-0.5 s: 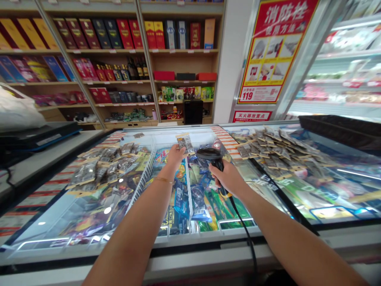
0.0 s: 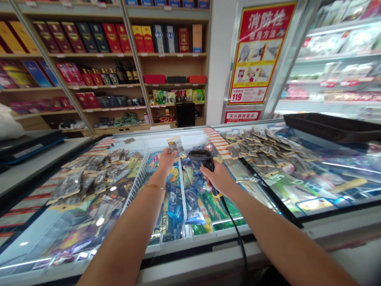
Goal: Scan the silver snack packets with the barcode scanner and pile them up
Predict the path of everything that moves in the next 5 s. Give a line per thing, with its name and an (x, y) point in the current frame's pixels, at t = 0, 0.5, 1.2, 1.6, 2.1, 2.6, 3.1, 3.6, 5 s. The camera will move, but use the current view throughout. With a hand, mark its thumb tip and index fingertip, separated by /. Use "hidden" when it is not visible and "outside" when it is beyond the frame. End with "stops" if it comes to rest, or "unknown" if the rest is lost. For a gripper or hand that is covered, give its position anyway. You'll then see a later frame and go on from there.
black and yellow barcode scanner: (206, 163) (238, 149) (317, 146) (242, 144) (206, 158) (208, 159) (209, 158) (207, 159) (201, 164)
silver snack packet: (176, 147) (186, 140) hidden hidden hidden hidden hidden hidden hidden
silver snack packet: hidden hidden hidden hidden hidden (156, 161) (167, 152) (172, 148) (172, 150)
left hand: (178, 151)/(176, 150) (188, 144)/(185, 142) unknown
right hand: (199, 168)/(204, 169) (230, 149)/(235, 152) (302, 143)/(308, 146) (232, 144)/(236, 147) (196, 159)/(203, 160) (199, 161)/(205, 162) (201, 160)/(205, 161) (199, 162)/(205, 162) (194, 170)/(199, 170)

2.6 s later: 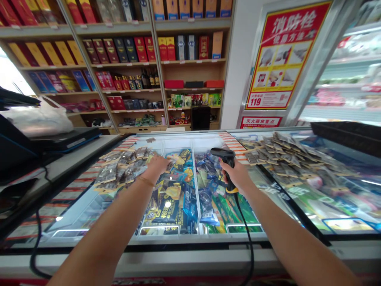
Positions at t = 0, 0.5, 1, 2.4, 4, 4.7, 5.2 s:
black and yellow barcode scanner: (227, 162) (227, 161) (226, 161) (220, 166) (259, 154) (375, 165) (301, 153)
silver snack packet: (175, 160) (185, 152) (190, 149) (190, 151) (204, 146) (297, 130) hidden
left hand: (175, 159)/(168, 158) (189, 156)/(182, 154) (199, 151)/(194, 151) (192, 149)/(188, 149) (205, 145)/(199, 141) (302, 134)/(299, 126) unknown
right hand: (217, 163)/(223, 164) (220, 162)/(223, 163) (218, 164)/(223, 164) (213, 171)/(217, 171) (249, 156)/(255, 158) (354, 160)/(361, 166) (287, 154)/(294, 157)

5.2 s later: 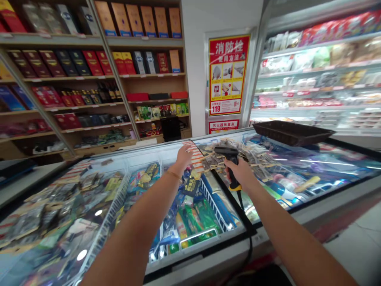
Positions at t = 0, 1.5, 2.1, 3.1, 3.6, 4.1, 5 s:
black and yellow barcode scanner: (230, 159) (177, 178) (182, 175) (174, 184) (174, 184) (174, 184) (265, 156)
silver snack packet: hidden (103, 176) (158, 174) (155, 169) (153, 166) (152, 167) (219, 139)
right hand: (221, 161)/(227, 163) (170, 184)/(176, 183) (174, 179)/(180, 178) (168, 190)/(173, 190) (168, 191)/(173, 191) (169, 190)/(173, 190) (254, 156)/(260, 158)

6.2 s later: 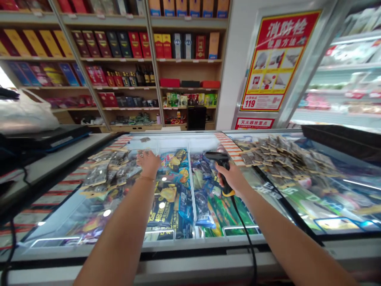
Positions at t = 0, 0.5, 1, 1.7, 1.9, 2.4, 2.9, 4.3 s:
black and yellow barcode scanner: (222, 164) (221, 166) (223, 165) (218, 169) (218, 169) (219, 169) (241, 159) (266, 152)
silver snack packet: hidden (141, 157) (178, 143) (185, 149) (186, 150) (187, 150) (191, 149) hidden
left hand: (157, 155)/(151, 152) (155, 156)/(144, 155) (177, 145)/(175, 145) (187, 154)/(185, 151) (188, 154)/(186, 152) (186, 155)/(185, 152) (193, 153)/(187, 149) (219, 149)/(216, 143)
right hand: (213, 166)/(218, 167) (213, 169)/(219, 171) (215, 170)/(219, 170) (212, 176)/(217, 178) (212, 176)/(216, 178) (213, 175)/(216, 176) (235, 161)/(239, 164) (255, 151)/(261, 154)

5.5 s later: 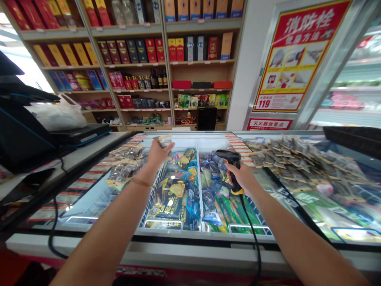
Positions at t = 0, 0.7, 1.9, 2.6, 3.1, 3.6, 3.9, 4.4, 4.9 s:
black and yellow barcode scanner: (232, 163) (227, 167) (226, 169) (233, 162) (354, 159) (368, 161) (308, 153) (239, 159) (240, 162)
silver snack packet: (164, 141) (197, 150) (197, 150) (194, 149) (274, 141) hidden hidden hidden hidden
left hand: (174, 145)/(163, 144) (199, 152)/(193, 147) (197, 152)/(192, 146) (193, 151)/(189, 147) (272, 142)/(270, 136) unknown
right hand: (223, 164)/(229, 166) (220, 171)/(226, 173) (221, 172)/(225, 175) (227, 164)/(231, 166) (335, 157)/(344, 161) (346, 156)/(357, 161) (294, 152)/(302, 155) (229, 159)/(235, 161) (231, 162)/(235, 164)

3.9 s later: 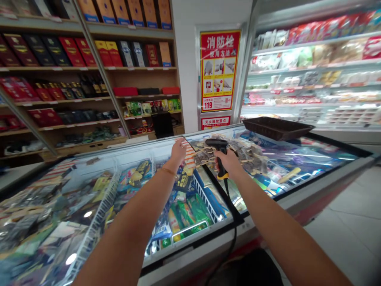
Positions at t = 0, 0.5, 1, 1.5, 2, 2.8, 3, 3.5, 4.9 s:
black and yellow barcode scanner: (220, 151) (173, 169) (175, 171) (176, 172) (173, 174) (167, 181) (167, 182) (173, 174) (237, 152)
silver snack packet: hidden hidden (70, 202) (91, 173) (144, 163) (143, 167) (144, 168) (142, 166) hidden
left hand: (187, 148)/(186, 139) (101, 187)/(93, 176) (80, 206)/(60, 202) (101, 177)/(83, 171) (144, 165)/(142, 165) (143, 170)/(138, 166) (143, 169)/(139, 166) (142, 172)/(138, 167) (200, 146)/(200, 137)
right hand: (212, 152)/(217, 153) (164, 171)/(171, 172) (168, 174)/(172, 175) (167, 175)/(173, 174) (166, 179)/(171, 179) (162, 189)/(167, 189) (162, 189)/(167, 189) (166, 182)/(171, 183) (230, 152)/(234, 154)

